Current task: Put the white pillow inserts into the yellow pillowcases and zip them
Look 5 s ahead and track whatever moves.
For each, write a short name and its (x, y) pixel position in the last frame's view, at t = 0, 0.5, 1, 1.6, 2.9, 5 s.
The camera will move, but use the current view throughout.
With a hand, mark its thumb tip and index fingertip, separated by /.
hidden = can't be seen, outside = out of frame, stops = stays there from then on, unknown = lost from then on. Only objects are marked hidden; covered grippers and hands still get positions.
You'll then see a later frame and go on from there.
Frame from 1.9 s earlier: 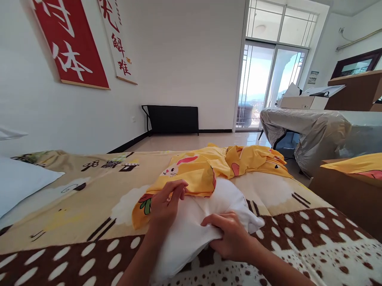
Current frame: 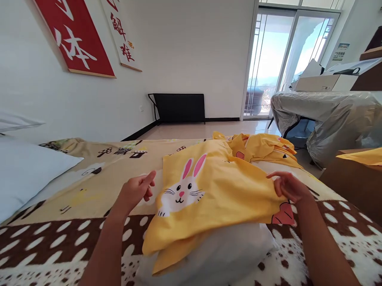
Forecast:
yellow rabbit-print pillowcase: (212, 191) (207, 194) (206, 196) (204, 185) (199, 169) (191, 154)
right hand: (283, 171)/(268, 182) (245, 178)/(246, 181) (259, 197)/(267, 198) (225, 220)/(211, 206) (254, 174)/(253, 171) (252, 134)/(250, 134)

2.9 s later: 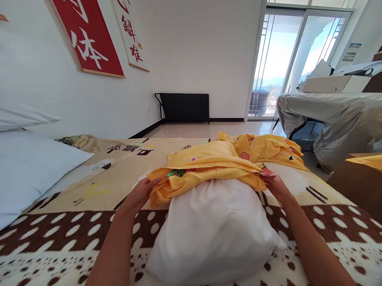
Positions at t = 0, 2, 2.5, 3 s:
yellow rabbit-print pillowcase: (206, 167) (198, 152) (202, 160) (200, 161)
left hand: (165, 180)/(167, 178) (137, 122)/(138, 134) (167, 170)/(164, 174) (173, 249)/(174, 233)
right hand: (260, 174)/(259, 171) (259, 133)/(256, 134) (243, 167)/(242, 166) (256, 218)/(247, 202)

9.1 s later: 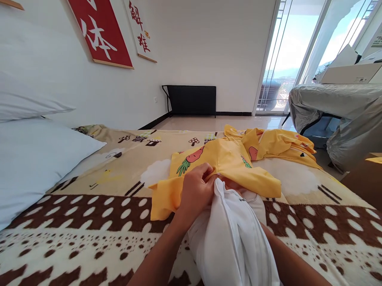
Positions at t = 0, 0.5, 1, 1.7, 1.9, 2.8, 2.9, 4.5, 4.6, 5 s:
white pillow insert: hidden hidden (242, 209) (227, 201) (242, 202) (237, 181) (235, 183) (255, 182) (261, 193) (236, 186)
yellow rabbit-print pillowcase: (215, 167) (217, 173) (222, 160) (216, 159) (211, 162) (224, 147) (223, 146) (243, 140) (233, 145) (190, 140)
left hand: (215, 175)/(207, 181) (245, 202)/(238, 210) (227, 180)/(228, 183) (200, 169)/(193, 181) (216, 177)/(212, 195) (206, 168)/(204, 158) (201, 167)/(201, 166) (206, 173)/(209, 188) (204, 182)/(206, 201) (192, 165)/(197, 173)

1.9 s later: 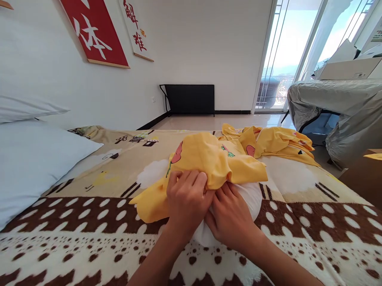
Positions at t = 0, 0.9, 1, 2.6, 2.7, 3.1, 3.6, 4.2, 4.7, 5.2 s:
white pillow insert: (236, 203) (230, 182) (229, 183) (249, 182) (254, 193) (229, 187) (241, 191) (239, 185) (241, 163) (242, 161)
yellow rabbit-print pillowcase: (203, 163) (218, 147) (217, 146) (237, 139) (225, 145) (181, 140) (220, 148) (224, 146) (211, 148) (202, 192)
left hand: (208, 178)/(203, 196) (199, 168)/(197, 158) (194, 168)/(194, 167) (200, 174)/(203, 189) (194, 184)/(197, 203) (183, 166)/(189, 174) (211, 175)/(213, 178) (203, 178)/(207, 169) (199, 181)/(198, 186) (211, 198)/(210, 180)
right hand: (206, 210)/(203, 191) (219, 201)/(212, 187) (213, 204)/(205, 185) (272, 157)/(294, 145) (281, 159)/(311, 143) (252, 167)/(261, 149) (239, 176)/(236, 167) (237, 179)/(240, 157) (244, 183)/(231, 176) (269, 182)/(265, 186)

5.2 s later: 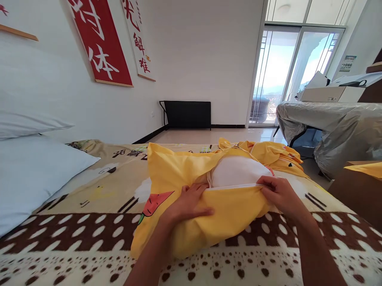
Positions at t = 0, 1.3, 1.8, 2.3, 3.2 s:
white pillow insert: (238, 173) (220, 201) (219, 183) (217, 193) hidden
yellow rabbit-print pillowcase: (203, 203) (201, 230) (194, 211) (211, 238) (180, 239)
left hand: (211, 208)/(209, 191) (161, 188)/(161, 196) (104, 165)/(99, 178) (132, 205)/(132, 198) (147, 139)/(131, 147)

